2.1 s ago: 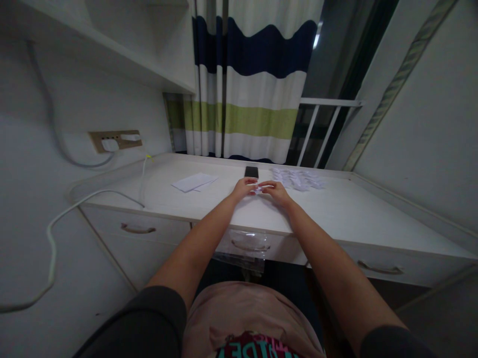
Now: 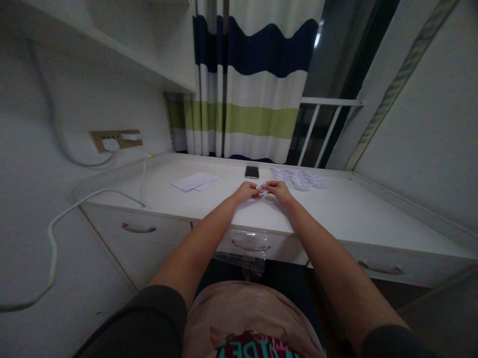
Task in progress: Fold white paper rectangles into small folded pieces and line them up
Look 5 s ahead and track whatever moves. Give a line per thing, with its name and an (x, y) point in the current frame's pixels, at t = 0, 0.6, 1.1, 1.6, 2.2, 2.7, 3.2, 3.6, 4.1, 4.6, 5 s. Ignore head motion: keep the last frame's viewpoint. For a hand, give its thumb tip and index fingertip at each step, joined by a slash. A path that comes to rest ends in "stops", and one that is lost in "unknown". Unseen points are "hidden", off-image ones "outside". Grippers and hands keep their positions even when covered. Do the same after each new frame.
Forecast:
left hand: (266, 193)/(262, 193) (266, 193)/(263, 194) (267, 193)/(264, 195) (267, 191)/(264, 193) (261, 189)/(260, 186) (259, 189)/(258, 187) (259, 188)/(258, 187) (257, 186)/(256, 184) (254, 181)/(253, 180) (258, 183)/(255, 182) (263, 186)/(260, 182)

